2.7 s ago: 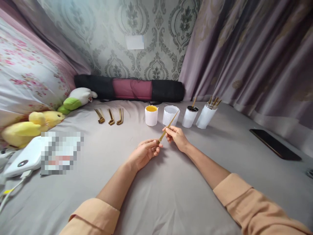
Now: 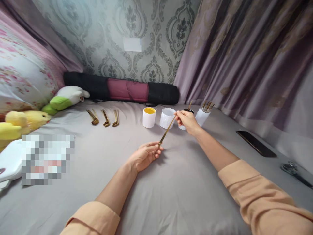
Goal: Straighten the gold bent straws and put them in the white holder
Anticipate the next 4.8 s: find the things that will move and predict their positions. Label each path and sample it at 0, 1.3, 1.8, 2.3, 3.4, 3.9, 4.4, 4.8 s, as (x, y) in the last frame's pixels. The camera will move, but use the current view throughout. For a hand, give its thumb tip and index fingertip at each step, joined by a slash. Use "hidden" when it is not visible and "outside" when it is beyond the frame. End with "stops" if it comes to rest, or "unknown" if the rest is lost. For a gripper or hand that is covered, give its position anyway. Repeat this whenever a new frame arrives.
slim gold utensil: (167, 130) (195, 113) (205, 101) (205, 99) (194, 106) (191, 108) stops
left hand: (159, 147)/(161, 144) (155, 143)/(158, 141) stops
right hand: (176, 111)/(175, 115) (210, 94)/(208, 99) (224, 83)/(219, 88) (223, 80)/(217, 86) (200, 96)/(196, 99) (196, 100)/(192, 103) (194, 100)/(192, 103) (191, 101)/(188, 104)

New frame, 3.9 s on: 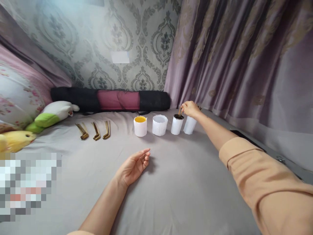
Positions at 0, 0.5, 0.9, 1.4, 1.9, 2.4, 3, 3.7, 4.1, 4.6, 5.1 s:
left hand: (146, 152)/(149, 149) (145, 153)/(148, 149) (146, 152)/(149, 149) (145, 152)/(149, 149) (145, 152)/(149, 149) (145, 152)/(149, 149) (145, 152)/(148, 150) (144, 151)/(147, 149) (144, 151)/(146, 150) (145, 151)/(147, 150) (141, 147)/(141, 146)
right hand: (183, 105)/(181, 109) (182, 106)/(181, 108) (180, 106)/(178, 109) (180, 106)/(178, 109) (180, 105)/(178, 109) (181, 103)/(179, 108) (183, 101)/(180, 104) (172, 115)/(171, 121) (156, 137)/(156, 143) (155, 140)/(154, 146) (156, 141)/(154, 146)

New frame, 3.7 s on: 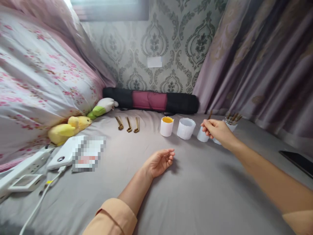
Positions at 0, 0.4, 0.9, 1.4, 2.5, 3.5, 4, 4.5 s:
left hand: (170, 152)/(173, 150) (170, 151)/(172, 151) (171, 151)/(173, 151) (167, 147)/(167, 146) (137, 129)/(137, 129) stops
right hand: (203, 120)/(201, 126) (182, 140)/(181, 146) (181, 143)/(179, 149) stops

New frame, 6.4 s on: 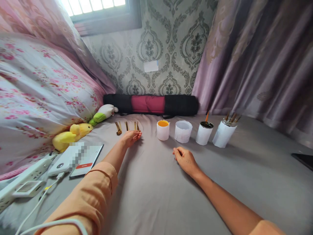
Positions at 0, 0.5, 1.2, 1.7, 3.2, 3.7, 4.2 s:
slim gold utensil: (137, 127) (138, 130) (145, 134) (147, 136) (165, 131) (172, 136) (176, 140)
left hand: (140, 134)/(140, 131) (142, 137)/(143, 134) (150, 141)/(150, 138) (154, 144)/(154, 141) (161, 152)/(164, 147) (162, 153)/(167, 150) (163, 155)/(168, 151)
right hand: (175, 149)/(173, 155) (175, 149)/(173, 155) (175, 149)/(173, 155) (174, 150)/(173, 155) (175, 152)/(173, 154) (176, 149)/(174, 152) (175, 149)/(173, 147)

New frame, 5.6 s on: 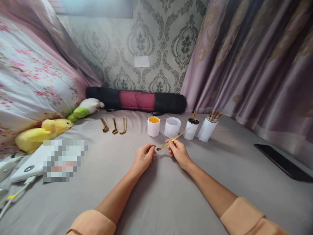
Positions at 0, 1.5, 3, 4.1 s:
slim gold utensil: (174, 139) (166, 140) (205, 110) (199, 114)
left hand: (155, 147)/(157, 147) (162, 158)/(164, 155) (154, 148)/(158, 148) (154, 148)/(158, 148)
right hand: (170, 141)/(166, 142) (174, 128)/(172, 131) (224, 90)/(220, 96) (204, 104)/(201, 107)

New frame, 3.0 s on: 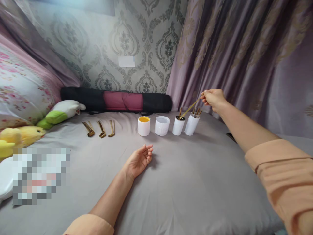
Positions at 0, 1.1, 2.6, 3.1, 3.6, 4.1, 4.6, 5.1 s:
slim gold utensil: (191, 107) (185, 112) (182, 114) stops
right hand: (203, 90)/(200, 95) (188, 103)/(186, 105) (182, 108)/(182, 111) stops

